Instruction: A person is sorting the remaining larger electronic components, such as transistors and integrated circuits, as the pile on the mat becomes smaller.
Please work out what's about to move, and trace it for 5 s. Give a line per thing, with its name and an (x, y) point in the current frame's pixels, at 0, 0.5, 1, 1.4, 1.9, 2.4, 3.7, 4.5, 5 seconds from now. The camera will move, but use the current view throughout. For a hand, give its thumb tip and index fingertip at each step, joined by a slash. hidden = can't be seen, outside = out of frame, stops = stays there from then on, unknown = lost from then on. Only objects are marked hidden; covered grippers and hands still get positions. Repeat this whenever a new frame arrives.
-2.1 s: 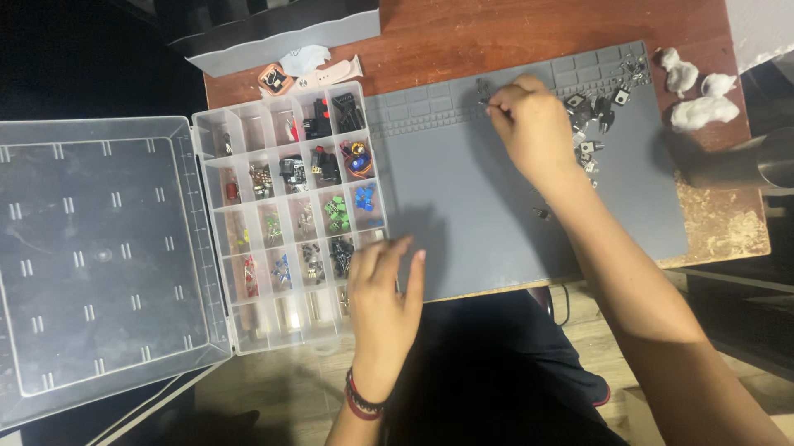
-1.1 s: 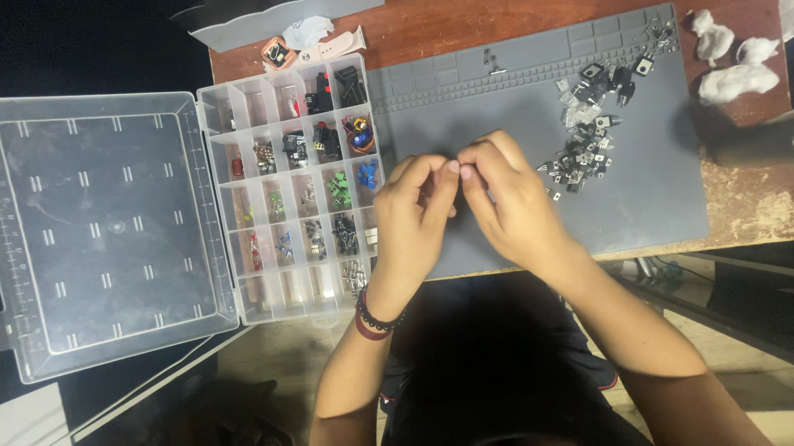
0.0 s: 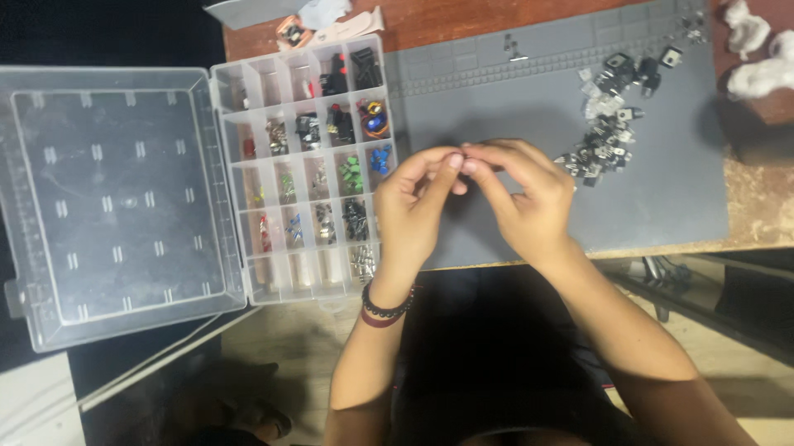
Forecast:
small metal-tabbed transistor: (463, 155) (473, 153) (460, 164) (441, 197) (352, 261) hidden hidden hidden hidden
small shiny silver component: (519, 58) (519, 58) (519, 58) (519, 58) hidden hidden (494, 113) (479, 168) (474, 172)
left hand: (454, 157)/(460, 147) (464, 158)/(471, 144) (456, 172)/(456, 175) (429, 197)/(429, 191) (348, 263)/(344, 267) (360, 268)/(356, 262) (453, 181)/(453, 165) (473, 175)/(476, 164) (471, 176)/(471, 162)
right hand: (467, 157)/(465, 148) (485, 143)/(475, 155) (467, 162)/(463, 161) (460, 174)/(460, 216) (459, 182)/(466, 212) (471, 172)/(482, 199) (504, 110)/(508, 108) (488, 164)/(480, 176) (482, 172)/(477, 167)

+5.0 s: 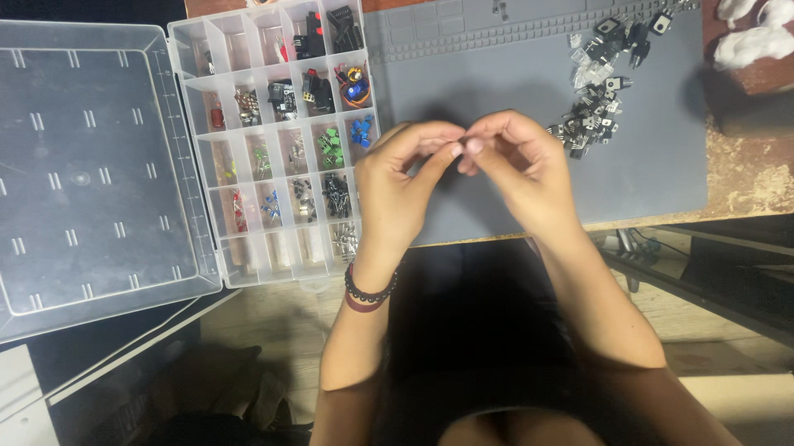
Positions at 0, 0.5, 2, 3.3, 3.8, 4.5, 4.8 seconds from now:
small shiny silver component: (463, 140) (467, 143) (325, 247) hidden hidden hidden hidden
small dark transistor: (502, 9) (502, 9) hidden (513, 13) (468, 126) (477, 150) (467, 152)
left hand: (460, 144)/(459, 129) (458, 144)/(458, 133) (328, 253)/(324, 244) (414, 178)/(410, 169) (464, 147)/(467, 118) (474, 153)/(476, 175) (469, 157)/(471, 138)
right hand: (470, 141)/(465, 136) (464, 148)/(467, 134) (463, 157)/(475, 155) (515, 20)/(520, 9) (467, 130)/(471, 124) (474, 152)/(474, 140) (478, 147)/(475, 146)

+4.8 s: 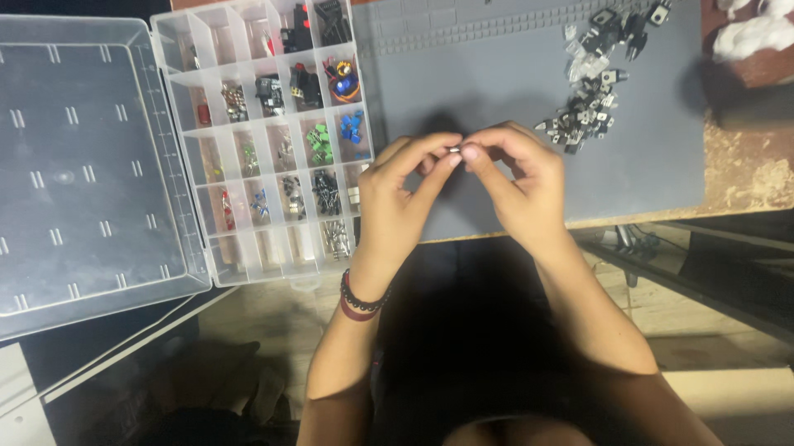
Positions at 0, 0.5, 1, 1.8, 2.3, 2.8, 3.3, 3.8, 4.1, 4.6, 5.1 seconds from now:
small dark transistor: outside outside hidden hidden hidden hidden hidden outside outside (460, 140) (460, 152)
left hand: (456, 155)/(457, 135) (455, 146)/(458, 149) (446, 163)/(449, 154) (366, 244)/(363, 230) (320, 260)/(321, 261) (316, 265)/(316, 265) (354, 236)/(347, 222) (409, 184)/(403, 174) (420, 166)/(423, 151) (452, 143)/(463, 132) (450, 153)/(454, 149)
right hand: (466, 144)/(463, 143) (466, 150)/(466, 141) (458, 164)/(461, 143) (490, 139)/(487, 145) (478, 147)/(480, 149) (493, 134)/(495, 138) (511, 13)/outside outside (509, 2)/outside (473, 141)/(468, 116) (473, 151)/(466, 135)

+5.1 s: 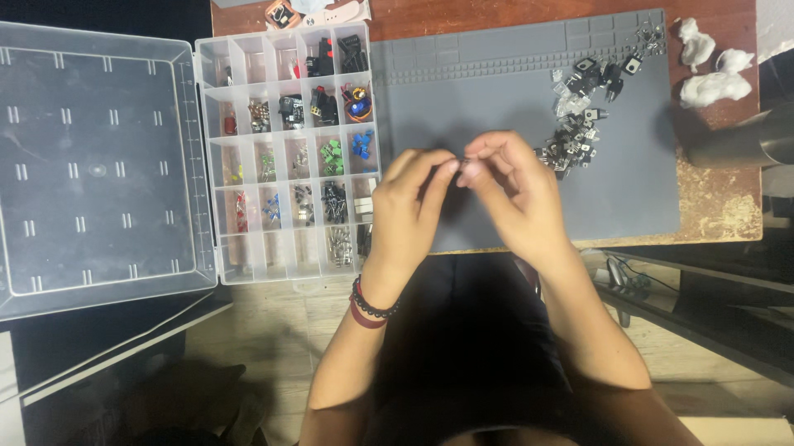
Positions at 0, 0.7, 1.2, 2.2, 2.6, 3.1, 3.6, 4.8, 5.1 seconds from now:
small dark transistor: (462, 164) (474, 176) (459, 191) hidden hidden hidden hidden hidden hidden
left hand: (453, 164)/(457, 161) (468, 175)/(466, 178) (455, 189)/(458, 213) (330, 251)/(325, 254) (335, 257)/(334, 257) (336, 255)/(341, 250) (374, 247)/(372, 237) (439, 202)/(449, 181) (446, 190)/(453, 184)
right hand: (473, 164)/(467, 149) (488, 170)/(480, 164) (460, 196)/(460, 190) (464, 207)/(467, 225) (513, 191)/(516, 211) (598, 130)/(607, 121) (584, 109)/(589, 97) (456, 187)/(454, 185) (463, 185)/(453, 169)

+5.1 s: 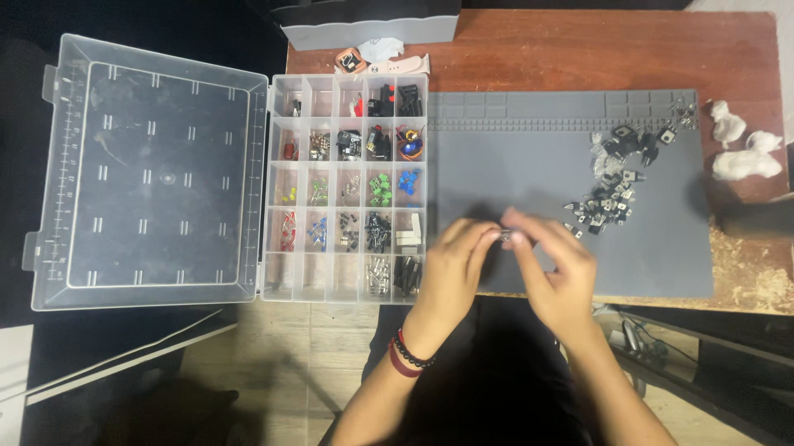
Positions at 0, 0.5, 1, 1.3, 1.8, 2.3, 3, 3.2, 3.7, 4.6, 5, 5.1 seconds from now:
small clear plastic component: (505, 233) (510, 234) (521, 237) (513, 245) (510, 237) (510, 243) (516, 254) (512, 254) (505, 250) (507, 243) (478, 270) (461, 272)
left hand: (498, 233)/(503, 228) (511, 242)/(510, 230) (509, 253)/(526, 240) (510, 251)/(515, 238) (513, 250)/(508, 229) (506, 246)/(510, 234) (514, 266)/(516, 248) (508, 256)/(507, 245) (501, 259)/(508, 239) (495, 241)/(494, 236) (467, 276)/(467, 261) (453, 279)/(453, 265)
right hand: (516, 230)/(507, 213) (508, 235)/(505, 221) (519, 241)/(518, 230) (516, 248)/(509, 241) (516, 243)/(514, 232) (513, 248)/(510, 233) (529, 255)/(516, 239) (520, 256)/(514, 236) (513, 254)/(510, 252) (506, 245)/(512, 236) (490, 258)/(485, 267) (488, 258)/(479, 276)

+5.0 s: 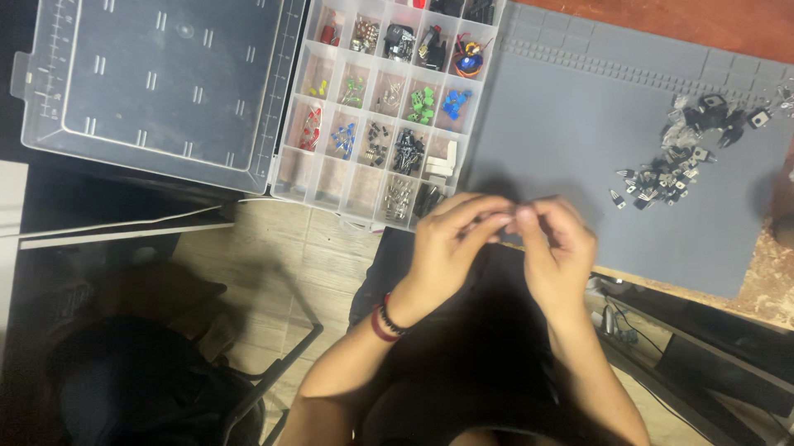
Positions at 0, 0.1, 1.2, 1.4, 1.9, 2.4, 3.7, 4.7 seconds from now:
small clear plastic component: hidden hidden hidden hidden hidden (570, 168) (531, 205) (528, 217)
left hand: (503, 216)/(508, 200) (487, 215)/(492, 201) (369, 199)/(368, 193) (364, 191)/(362, 185) (471, 203)/(475, 193) (507, 202)/(515, 180) (528, 213)/(535, 201) (527, 205)/(529, 230)
right hand: (529, 204)/(519, 213) (527, 203)/(511, 221) (559, 201)/(554, 218) (637, 185)/(640, 189) (667, 108)/(686, 86) (561, 170)/(566, 166) (543, 200)/(528, 211) (525, 222)/(534, 210)

